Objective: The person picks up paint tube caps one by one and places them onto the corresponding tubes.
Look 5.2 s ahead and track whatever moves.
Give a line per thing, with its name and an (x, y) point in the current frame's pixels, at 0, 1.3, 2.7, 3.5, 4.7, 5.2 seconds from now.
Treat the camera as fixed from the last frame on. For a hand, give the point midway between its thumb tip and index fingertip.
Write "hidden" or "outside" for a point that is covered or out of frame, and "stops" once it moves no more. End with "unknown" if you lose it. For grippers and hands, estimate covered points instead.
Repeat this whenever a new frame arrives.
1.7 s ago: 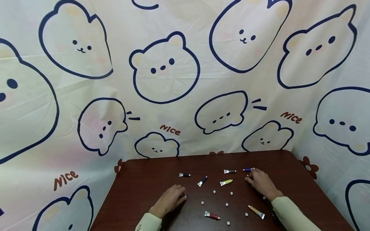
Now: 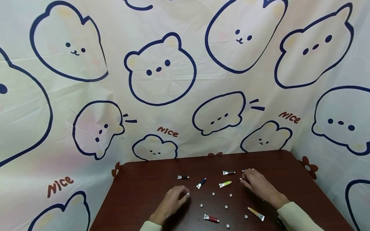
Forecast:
small white cap: (188, 194) (194, 195) (202, 198) (207, 201) (210, 202) (210, 202)
left hand: (186, 195) (191, 196) (199, 200) (204, 203) stops
right hand: (239, 181) (224, 189) (213, 200) (209, 203) stops

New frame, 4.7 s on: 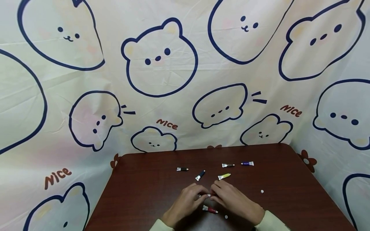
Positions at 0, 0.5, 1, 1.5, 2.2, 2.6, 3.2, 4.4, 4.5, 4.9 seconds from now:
brown paint tube: (213, 196) hidden hidden hidden hidden hidden hidden hidden (216, 197) (216, 206)
small white cap: (209, 195) (210, 195) (210, 194) (211, 194) (211, 194) (211, 194) (211, 193) (212, 196) (212, 197) (212, 205)
right hand: (207, 197) (208, 197) (208, 196) (208, 196) (209, 196) (210, 196) (210, 195) (211, 197) (211, 198) (211, 207)

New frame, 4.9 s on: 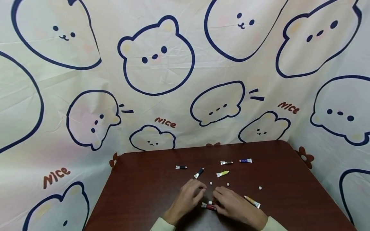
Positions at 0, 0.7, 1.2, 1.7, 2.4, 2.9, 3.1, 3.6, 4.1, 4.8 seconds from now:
brown paint tube: (214, 203) (210, 216) (209, 221) (210, 225) (210, 226) (211, 226) (211, 226) (211, 225) stops
small white cap: (210, 202) (206, 215) (205, 220) (206, 224) stops
left hand: (203, 189) (198, 188) (196, 189) (196, 190) (196, 191) stops
right hand: (210, 204) (206, 216) (204, 221) (204, 224) (205, 226) (205, 226) (206, 226) (205, 223) (211, 213) (222, 201)

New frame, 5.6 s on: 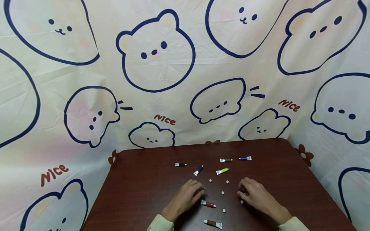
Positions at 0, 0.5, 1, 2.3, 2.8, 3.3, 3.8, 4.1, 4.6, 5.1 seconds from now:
ochre paint tube: hidden hidden (250, 195) (241, 198) (238, 200) (233, 201) (230, 202) stops
small white cap: hidden (204, 192) (205, 193) (213, 194) (216, 195) (219, 197) (220, 199) stops
left hand: (201, 191) (202, 191) (203, 193) (210, 194) (214, 196) (216, 197) (218, 199) stops
right hand: (235, 192) (240, 192) (242, 196) (236, 198) (232, 201) (227, 202) (224, 202) stops

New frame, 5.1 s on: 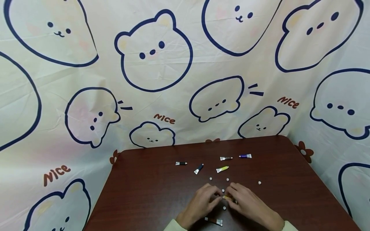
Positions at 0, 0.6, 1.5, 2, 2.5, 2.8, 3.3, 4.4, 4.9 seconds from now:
ochre paint tube: (229, 199) (229, 199) (229, 199) (229, 198) (229, 199) (230, 200) (231, 203) (239, 213) (239, 214)
small white cap: (223, 197) (222, 197) (223, 196) (223, 197) (224, 197) (224, 198) hidden (233, 212) (233, 213)
left hand: (219, 197) (219, 197) (219, 196) (219, 196) (220, 198) (220, 199) (220, 202) (212, 187) (206, 179)
right hand: (222, 199) (221, 198) (222, 199) (222, 199) (222, 199) (223, 200) (224, 203) (233, 214) (233, 215)

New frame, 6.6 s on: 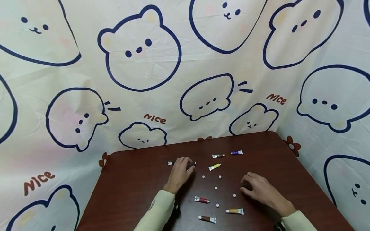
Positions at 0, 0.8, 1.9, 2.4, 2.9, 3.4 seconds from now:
right hand: (238, 187) (243, 179) (246, 179) (245, 178) (242, 178) (240, 177)

